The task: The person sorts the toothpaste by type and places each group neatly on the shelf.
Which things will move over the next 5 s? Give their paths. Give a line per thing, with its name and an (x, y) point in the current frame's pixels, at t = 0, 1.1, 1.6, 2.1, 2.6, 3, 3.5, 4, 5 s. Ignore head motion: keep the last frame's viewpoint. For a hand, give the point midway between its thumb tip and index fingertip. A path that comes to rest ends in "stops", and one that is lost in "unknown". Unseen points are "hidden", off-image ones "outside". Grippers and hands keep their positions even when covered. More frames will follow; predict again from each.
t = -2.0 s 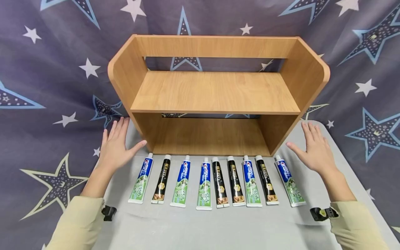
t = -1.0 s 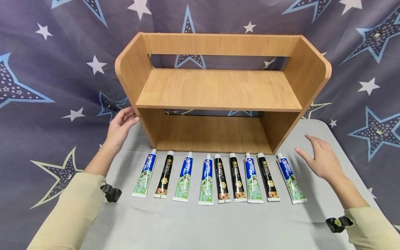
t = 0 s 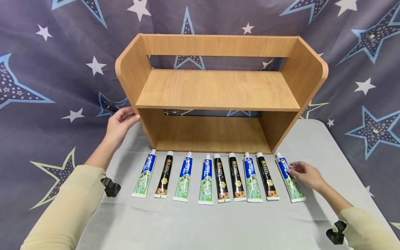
blue and green toothpaste tube: (289, 178) (288, 178) (287, 179) (287, 181) (285, 181) (281, 178) (275, 173) (267, 169) (259, 158)
right hand: (284, 168) (282, 174) (281, 174) (280, 176) (277, 177) (273, 174) (267, 169) (257, 163) (248, 151)

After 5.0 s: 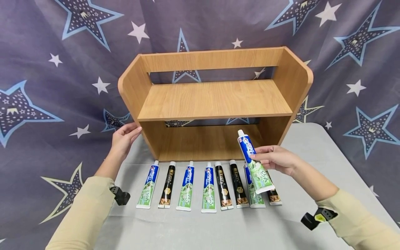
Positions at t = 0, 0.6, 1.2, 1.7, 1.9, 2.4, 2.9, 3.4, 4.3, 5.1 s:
blue and green toothpaste tube: (255, 162) (263, 135) (267, 106) (263, 90) (261, 86) (260, 87) (257, 95) stops
right hand: (246, 156) (254, 129) (258, 99) (258, 84) (255, 81) (253, 85) (254, 89) (256, 87) (254, 89) (270, 115)

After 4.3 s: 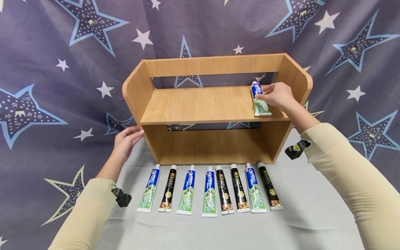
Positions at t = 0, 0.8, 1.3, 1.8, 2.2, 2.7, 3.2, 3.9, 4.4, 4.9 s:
right hand: (255, 94) (271, 120) (268, 143) (265, 162) (264, 172) (264, 179) (261, 180) (261, 181) (260, 181) (259, 177)

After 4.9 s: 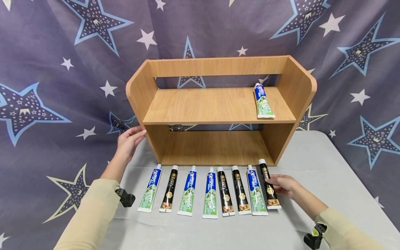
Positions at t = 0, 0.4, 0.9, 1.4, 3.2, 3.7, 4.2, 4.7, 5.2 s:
black and gold toothpaste tube: (269, 185) (266, 180) (262, 173) (260, 167) (253, 148) (249, 146) stops
right hand: (260, 179) (257, 175) (254, 169) (253, 164) (249, 146) (249, 143) stops

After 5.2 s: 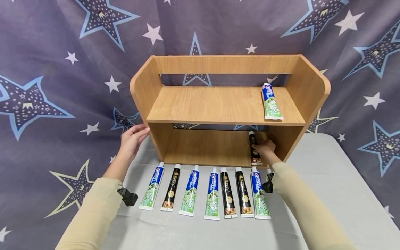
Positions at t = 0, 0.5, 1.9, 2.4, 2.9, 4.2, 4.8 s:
blue and green toothpaste tube: (259, 194) (259, 194) (259, 194) (259, 194) (258, 193) (258, 192) (255, 182)
right hand: (251, 144) (251, 143) (256, 174) (255, 183) (253, 186) (252, 185) (247, 175)

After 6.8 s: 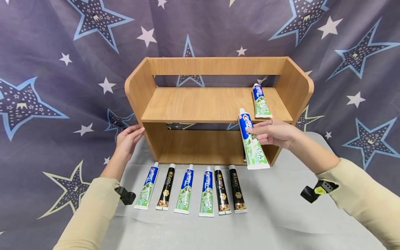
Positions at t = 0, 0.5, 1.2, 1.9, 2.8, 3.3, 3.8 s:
blue and green toothpaste tube: (252, 140) (246, 119) (238, 101) (238, 101) stops
right hand: (244, 130) (239, 109) (240, 92) (238, 95) (237, 94) (239, 101) (248, 129)

